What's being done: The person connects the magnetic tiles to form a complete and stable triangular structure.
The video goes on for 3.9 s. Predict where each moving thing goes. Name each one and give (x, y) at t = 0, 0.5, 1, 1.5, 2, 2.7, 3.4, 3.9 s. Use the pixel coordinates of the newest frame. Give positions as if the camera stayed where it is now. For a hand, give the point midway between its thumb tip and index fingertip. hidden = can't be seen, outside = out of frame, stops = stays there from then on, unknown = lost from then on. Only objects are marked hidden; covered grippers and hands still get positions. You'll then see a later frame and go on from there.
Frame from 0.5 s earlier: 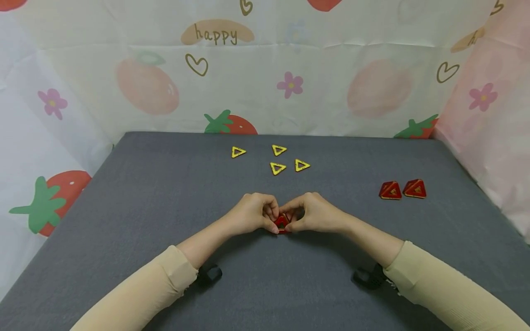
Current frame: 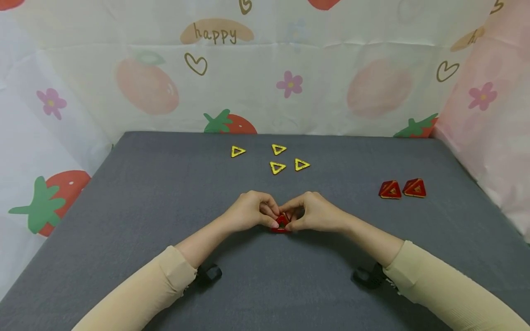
red magnetic tile pyramid: (281, 222) (281, 223) (281, 224) (281, 223) (281, 222) (282, 222) (311, 210) (359, 212)
right hand: (277, 218) (275, 218) (275, 217) (274, 215) (274, 216) (278, 215) (305, 203) (352, 204)

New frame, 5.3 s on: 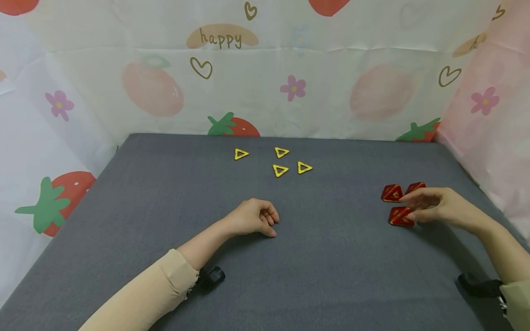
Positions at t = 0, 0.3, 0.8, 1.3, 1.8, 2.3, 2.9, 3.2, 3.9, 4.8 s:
left hand: (273, 224) (273, 224) (273, 224) (274, 224) (274, 224) (274, 224) (274, 224) (274, 224) (270, 201) (232, 150)
right hand: (392, 205) (394, 196) (372, 182) (323, 177) (289, 168) (274, 162) (272, 167) stops

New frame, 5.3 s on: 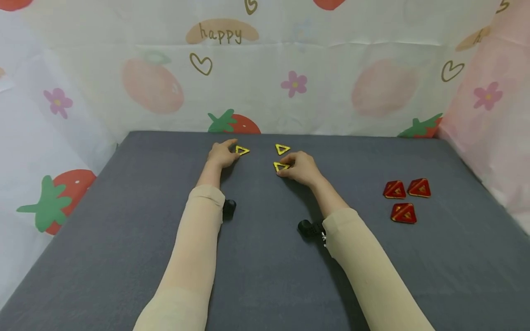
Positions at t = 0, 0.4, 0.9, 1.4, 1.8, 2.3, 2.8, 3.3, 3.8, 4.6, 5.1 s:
yellow triangular magnetic tile: (281, 166) (281, 167) (281, 167) (281, 167) (281, 167) (282, 166) (283, 165) (281, 173) (271, 203) (275, 221) (274, 222)
right hand: (275, 167) (275, 167) (275, 167) (275, 167) (275, 167) (277, 168) (280, 165) (279, 172) (272, 199) (271, 213) (271, 214)

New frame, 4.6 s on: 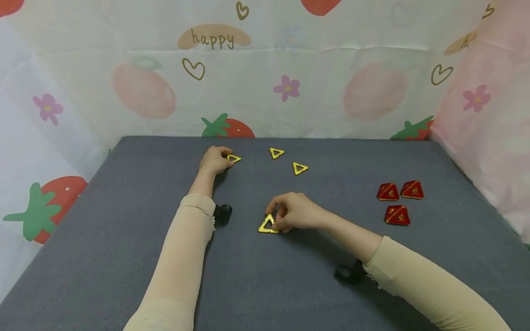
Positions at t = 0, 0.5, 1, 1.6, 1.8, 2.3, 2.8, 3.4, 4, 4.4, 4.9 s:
yellow triangular magnetic tile: (234, 159) (233, 159) (232, 159) (236, 162) (241, 170) (253, 192) (256, 215) (260, 221) stops
left hand: (232, 156) (232, 157) (231, 157) (234, 158) (238, 165) (250, 185) (252, 207) (255, 212) (257, 222) stops

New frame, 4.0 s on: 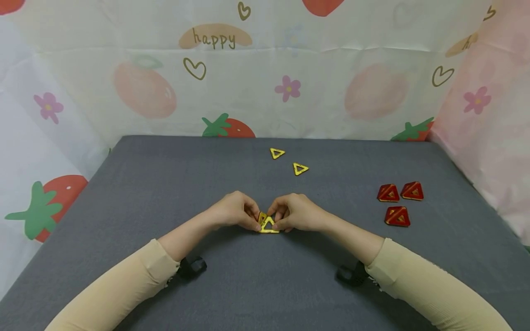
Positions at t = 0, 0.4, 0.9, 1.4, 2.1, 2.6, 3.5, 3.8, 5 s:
yellow triangular magnetic tile: (300, 169) (300, 169) (300, 169) (300, 169) (300, 169) (299, 168) (298, 169) (297, 168) (292, 180)
right hand: (267, 219) (267, 218) (267, 217) (276, 197) (295, 168) (296, 164) (297, 169) (296, 169) (288, 177)

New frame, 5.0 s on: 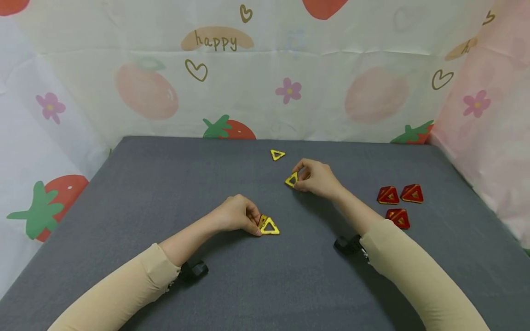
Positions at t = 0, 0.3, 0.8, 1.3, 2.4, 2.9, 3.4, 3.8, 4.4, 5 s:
yellow triangular magnetic tile: (292, 181) (287, 191) (282, 209) (279, 215) (277, 218) (273, 220) stops
right hand: (288, 179) (283, 186) (278, 203) (276, 210) (268, 217) stops

